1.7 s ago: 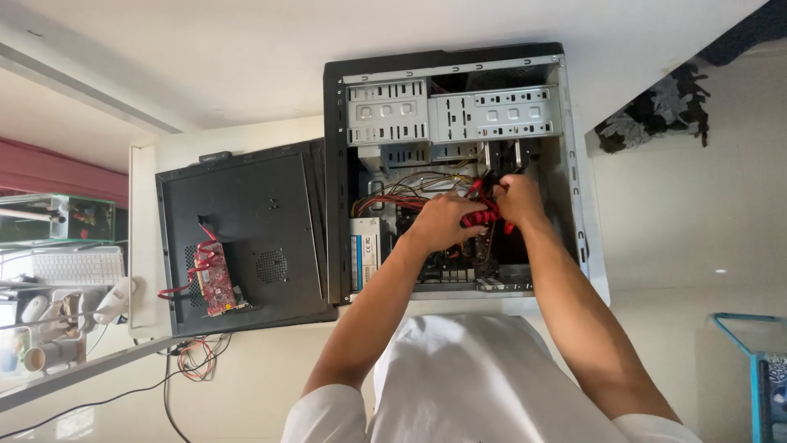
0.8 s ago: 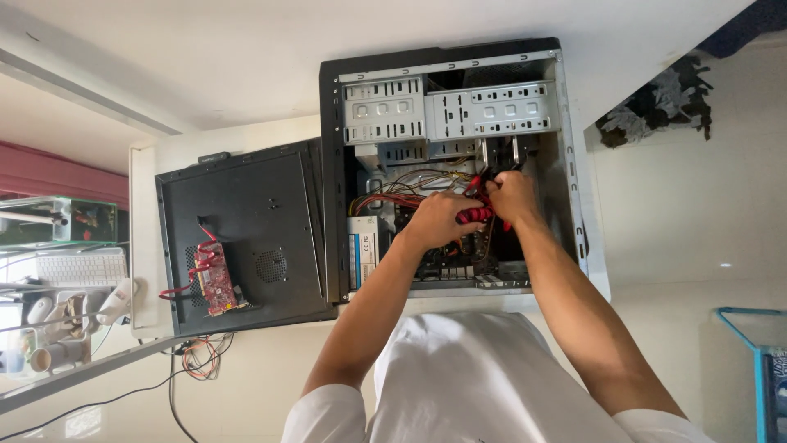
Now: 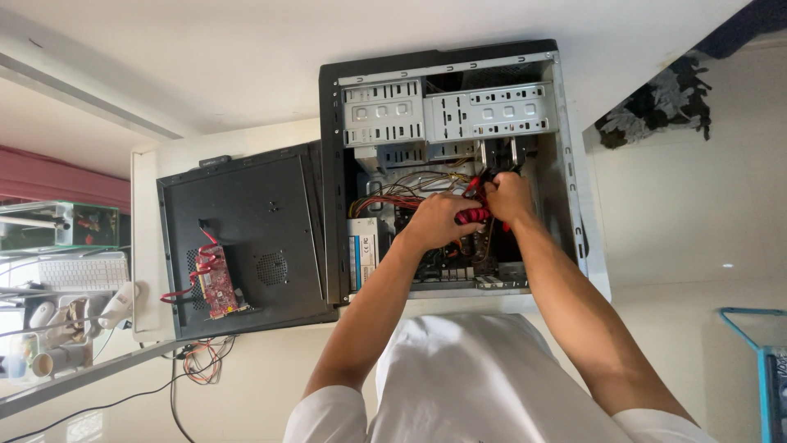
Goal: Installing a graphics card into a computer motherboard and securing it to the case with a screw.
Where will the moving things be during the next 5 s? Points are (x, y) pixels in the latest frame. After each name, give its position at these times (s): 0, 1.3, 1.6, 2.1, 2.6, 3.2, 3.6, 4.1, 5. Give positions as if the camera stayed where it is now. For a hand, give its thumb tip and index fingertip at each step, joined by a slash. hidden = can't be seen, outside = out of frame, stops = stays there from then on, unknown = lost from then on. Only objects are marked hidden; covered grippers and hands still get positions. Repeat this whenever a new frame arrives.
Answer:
red coiled SATA cable: (473, 215) (468, 204) (468, 202) (468, 202) (466, 201) (471, 197) (477, 198) (474, 198) (466, 201)
left hand: (479, 226)/(481, 206) (467, 215)/(467, 186) (462, 205)/(464, 184) (461, 205)/(461, 183) (461, 206)/(461, 183) (460, 205)/(461, 183) (461, 205)/(463, 183) (460, 205)/(462, 185) (456, 211)/(459, 184)

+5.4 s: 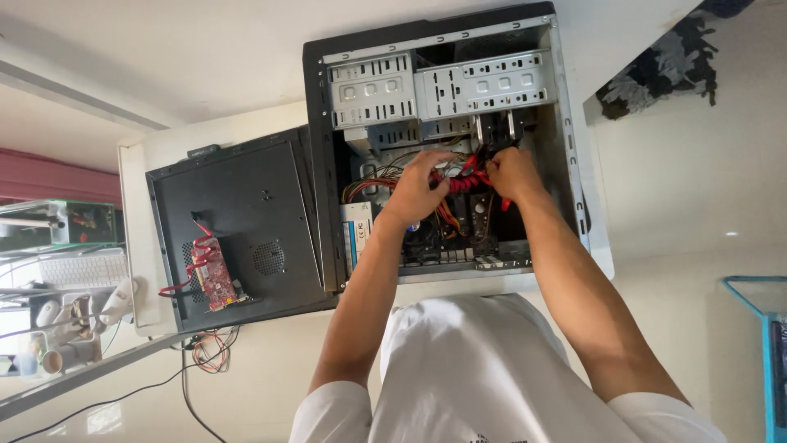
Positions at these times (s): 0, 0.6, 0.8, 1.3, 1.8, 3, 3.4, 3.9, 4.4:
bundle of multicolored power wires: (408, 161) (426, 159) (429, 159) stops
left hand: (447, 180)/(454, 153) (447, 172)/(445, 152) (444, 169)/(443, 151) (443, 173)/(444, 147) (455, 161)/(454, 149) (443, 178)/(448, 162) (460, 169)/(461, 156) (458, 171)/(457, 154) (442, 174)/(444, 172)
right hand: (490, 164)/(491, 172) (485, 167)/(489, 166) (485, 171)/(488, 169) (482, 159)/(490, 175) (443, 180)/(446, 173) (468, 165)/(466, 167) (468, 163)/(463, 164) (462, 162)/(459, 166) (451, 195)/(449, 173)

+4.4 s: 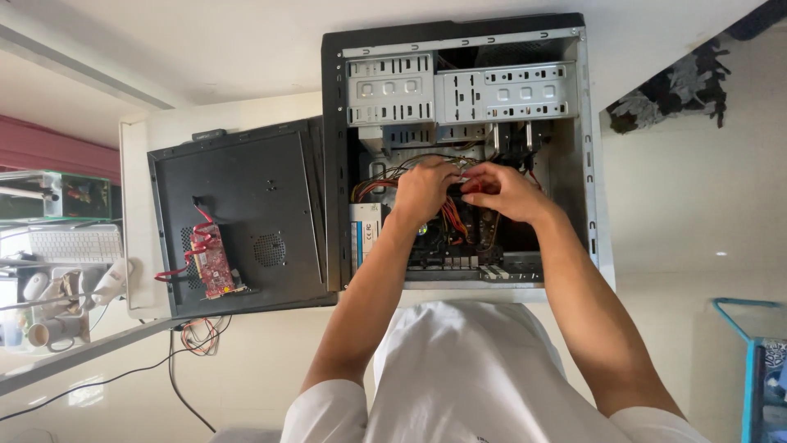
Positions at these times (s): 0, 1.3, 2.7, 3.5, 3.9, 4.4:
red coiled SATA cable: (478, 186) (474, 186) (470, 187) (468, 178) (467, 171) (465, 172)

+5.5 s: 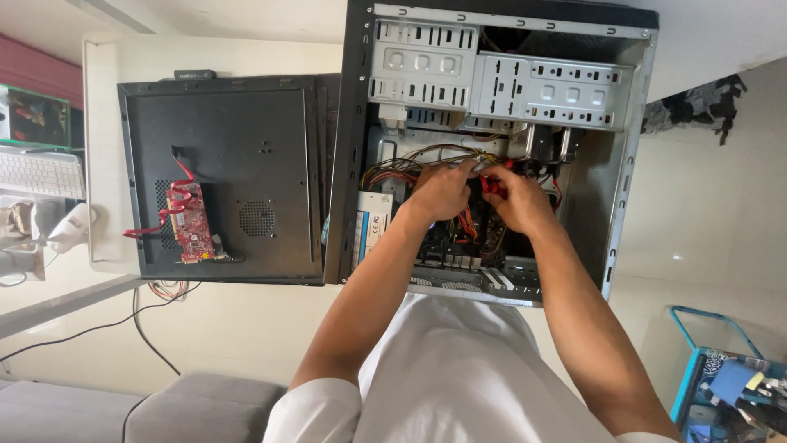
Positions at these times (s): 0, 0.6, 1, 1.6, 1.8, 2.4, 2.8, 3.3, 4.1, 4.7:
left hand: (465, 191)/(475, 167) (465, 190)/(473, 167) (465, 190)/(472, 167) (466, 191)/(473, 168) (468, 189)/(473, 167) (471, 187)/(475, 165) (477, 178)/(473, 167) (480, 171)/(479, 149) (475, 177)/(472, 163) (475, 174)/(471, 160)
right hand: (486, 198)/(481, 175) (485, 202)/(481, 182) (484, 203)/(483, 173) (479, 192)/(481, 179) (480, 193)/(483, 178) (472, 204)/(483, 189) (478, 205)/(486, 182) (482, 202)/(491, 175) (479, 188)/(493, 188) (482, 181)/(493, 192)

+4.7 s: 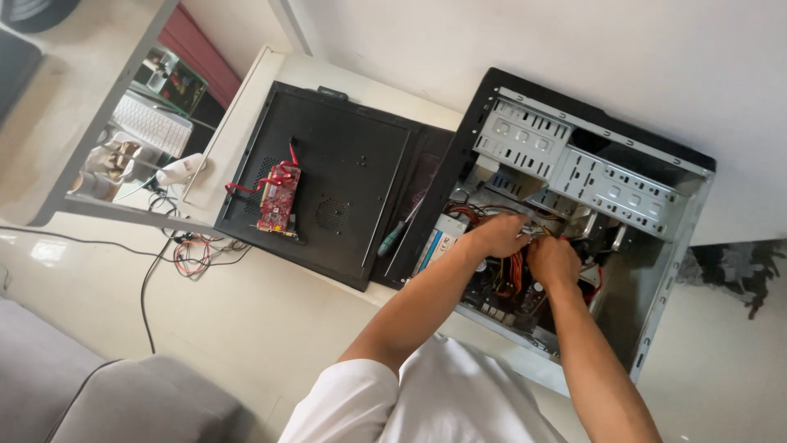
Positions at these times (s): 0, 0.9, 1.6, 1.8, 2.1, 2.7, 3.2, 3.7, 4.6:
red coiled SATA cable: (536, 245) (526, 248) (552, 243) (550, 243) (548, 241) (535, 263) (537, 260) (554, 256) (554, 256)
right hand: (534, 245)/(540, 258) (527, 256)/(533, 258) (531, 256)/(534, 264) (530, 258)/(531, 266) (526, 259)/(531, 266) (550, 244)/(547, 257) (537, 253)/(537, 269) (514, 294)/(523, 300) (506, 301)/(523, 307)

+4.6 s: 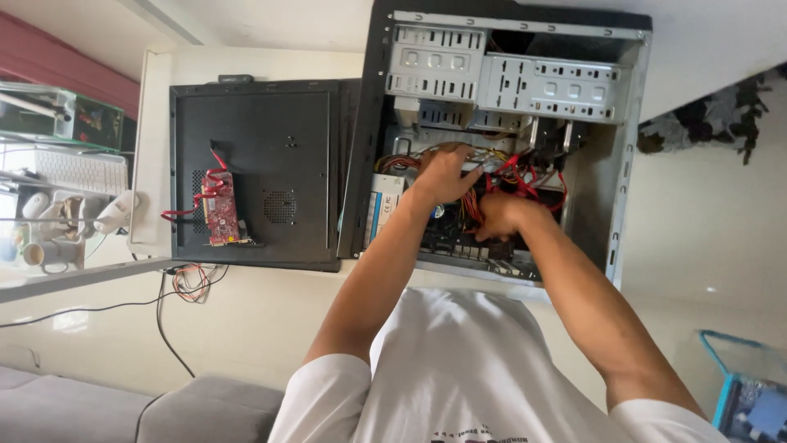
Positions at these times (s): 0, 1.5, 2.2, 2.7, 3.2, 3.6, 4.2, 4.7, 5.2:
red coiled SATA cable: (516, 180) (518, 182) (508, 175) (514, 155) (511, 153) (517, 153) (513, 150) (513, 153) (513, 163)
left hand: (481, 172)/(474, 158) (494, 186)/(497, 175) (494, 174)/(498, 167) (504, 158)/(507, 144) (498, 145)/(500, 137) (508, 154)/(507, 146) (507, 159)/(503, 146) (499, 171)/(497, 165) (504, 175)/(497, 168)
right hand: (476, 239)/(494, 239) (708, 309)/(685, 311) (508, 191)/(518, 188) (512, 165)/(527, 167) (521, 171)/(527, 176) (519, 167)/(527, 182) (519, 170)/(518, 175) (516, 187)/(516, 179) (519, 201)/(522, 198)

